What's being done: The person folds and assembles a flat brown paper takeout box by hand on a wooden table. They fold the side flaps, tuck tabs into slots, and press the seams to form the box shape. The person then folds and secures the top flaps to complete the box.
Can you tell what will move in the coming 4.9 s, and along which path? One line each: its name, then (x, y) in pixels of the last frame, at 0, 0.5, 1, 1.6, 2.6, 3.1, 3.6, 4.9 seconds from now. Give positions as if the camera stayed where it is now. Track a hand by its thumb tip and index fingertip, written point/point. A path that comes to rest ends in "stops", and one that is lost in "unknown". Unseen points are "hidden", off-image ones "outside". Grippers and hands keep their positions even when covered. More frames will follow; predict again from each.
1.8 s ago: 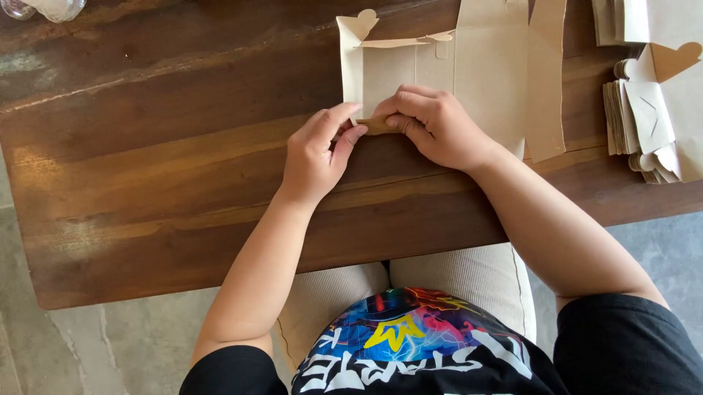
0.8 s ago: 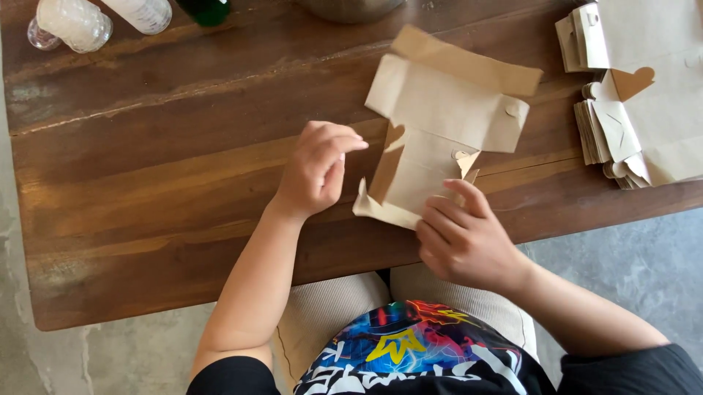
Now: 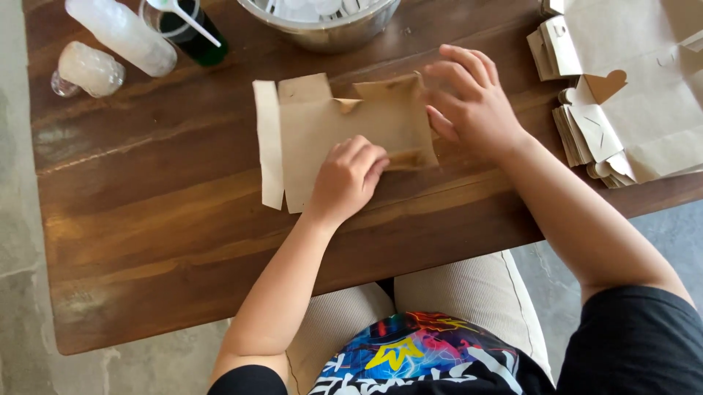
brown paper takeout box: (341, 134) (319, 124) (322, 126) (321, 126) (321, 128) (324, 128) (325, 134) (378, 144)
left hand: (385, 159)/(380, 160) (382, 121)/(378, 121) (389, 118)/(387, 126) (391, 118)/(390, 126) (397, 124)/(398, 124) (401, 126)/(401, 127) (413, 151)/(408, 138) (351, 199)/(354, 175)
right hand: (429, 104)/(423, 94) (414, 141)/(415, 113) (403, 124)/(413, 128) (406, 122)/(413, 128) (422, 116)/(421, 116) (414, 124)/(422, 108) (416, 137)/(414, 133) (435, 143)/(421, 135)

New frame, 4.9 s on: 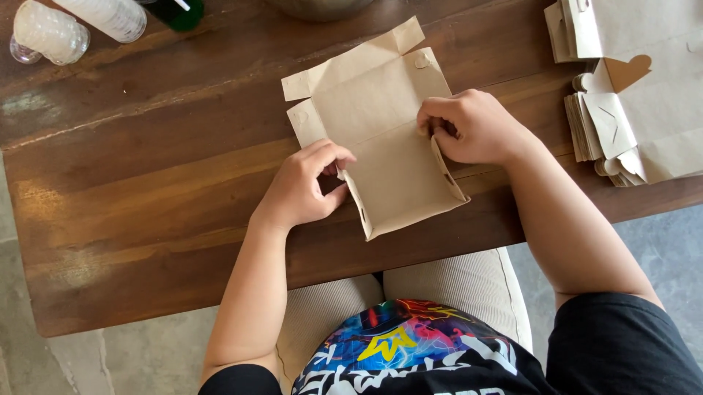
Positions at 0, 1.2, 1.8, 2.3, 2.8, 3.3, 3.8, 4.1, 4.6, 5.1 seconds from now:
brown paper takeout box: (379, 132) (379, 98) (376, 109) (383, 108) (374, 99) stops
left hand: (348, 190)/(352, 165) (375, 199)/(342, 164) (371, 203)/(333, 130) (380, 199)/(346, 137) (361, 160)/(357, 160) (359, 155)/(358, 160) (361, 157)/(358, 164) (367, 161)/(360, 166) stops
right hand: (440, 132)/(425, 122) (427, 127)/(418, 126) (386, 167)/(398, 171) (386, 168)/(388, 170) (370, 176)/(373, 170) (375, 165)/(380, 165) (375, 168)/(379, 169) (375, 163)/(384, 166) (373, 152)/(386, 163) (375, 161)/(393, 146)

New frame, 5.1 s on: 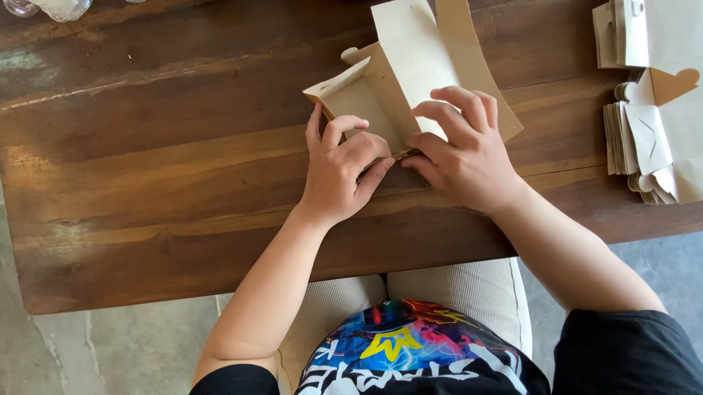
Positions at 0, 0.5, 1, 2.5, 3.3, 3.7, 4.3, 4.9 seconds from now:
brown paper takeout box: (409, 83) (413, 81) (419, 84) (452, 104) (420, 100) (438, 109) (432, 81) (433, 70)
left hand: (392, 155)/(385, 158) (397, 158)/(390, 161) (396, 196)/(387, 150) (389, 115)/(381, 107) (380, 107)/(394, 83) (404, 89)/(429, 76) (375, 100)/(407, 103) (372, 97)/(398, 102)
right hand: (399, 155)/(420, 141) (400, 157)/(418, 149) (411, 156)/(423, 161) (452, 190)/(448, 190) (458, 180)/(447, 178) (437, 110)/(435, 118) (424, 114)/(415, 104) (422, 110)/(418, 92)

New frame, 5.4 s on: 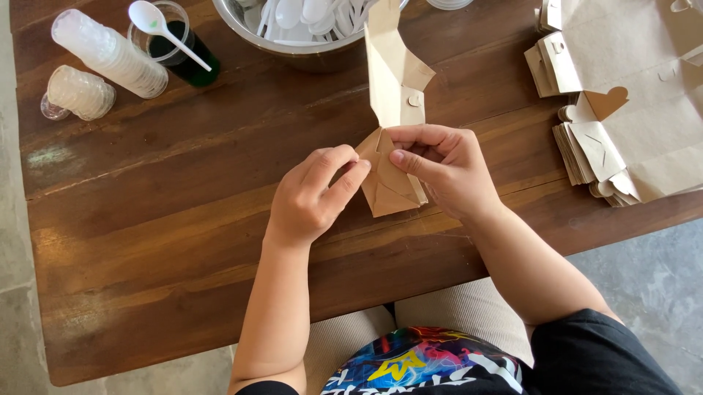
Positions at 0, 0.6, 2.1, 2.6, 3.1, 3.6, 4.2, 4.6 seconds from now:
brown paper takeout box: (393, 123) (388, 123) (373, 136) (365, 184) (351, 151) (334, 151) (306, 143) (303, 150)
left hand: (349, 157)/(366, 163) (358, 160)/(373, 124) (348, 147)/(332, 183) (326, 153)/(287, 175) (322, 162)/(279, 108) (396, 206)/(389, 169) (318, 214)/(335, 194) (341, 250)/(334, 198)
right hand: (391, 154)/(388, 136) (389, 157)/(386, 140) (368, 193)/(356, 158) (427, 120)/(438, 83) (411, 148)/(417, 134) (393, 155)/(402, 135) (388, 181)/(353, 139) (375, 199)/(341, 150)

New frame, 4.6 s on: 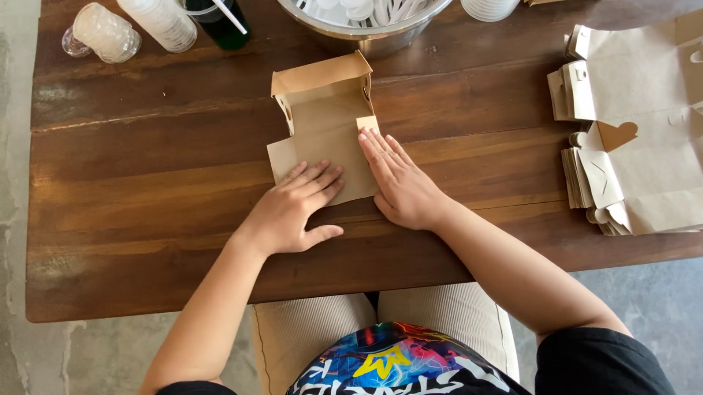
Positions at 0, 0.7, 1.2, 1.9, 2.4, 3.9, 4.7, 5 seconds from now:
left hand: (343, 234)/(344, 184) (396, 187)/(379, 128) (384, 184)/(375, 131) (383, 183)/(370, 130) (381, 185)/(370, 132) (380, 184)/(368, 131) (379, 195)/(366, 132) (380, 195)/(368, 133)
right hand: (383, 191)/(360, 138) (378, 222)/(387, 157) (392, 181)/(395, 176) (377, 133)/(388, 136) (386, 175)/(396, 176) (383, 159)/(402, 167) (388, 188)/(403, 193) (381, 130)/(400, 141)

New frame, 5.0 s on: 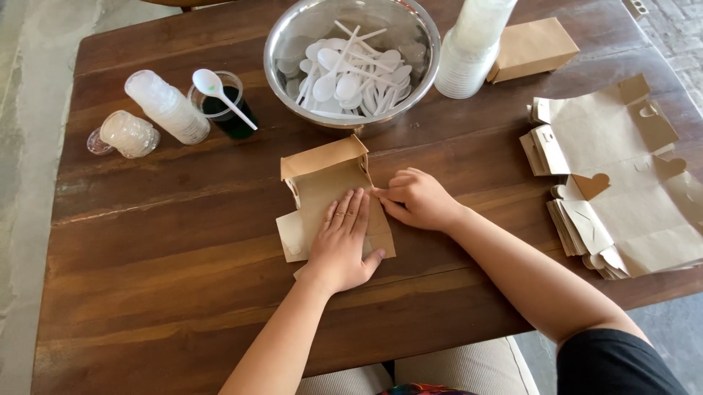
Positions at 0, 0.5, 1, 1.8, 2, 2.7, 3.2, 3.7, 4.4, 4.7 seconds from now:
right hand: (379, 198)/(397, 205) (382, 204)/(401, 210) (390, 252)/(414, 254) (380, 198)/(379, 193) (385, 216)/(394, 215) (387, 239)/(400, 240) (383, 212)/(394, 212) (380, 205)/(394, 206) (377, 218)/(393, 220) (387, 241)/(408, 243)

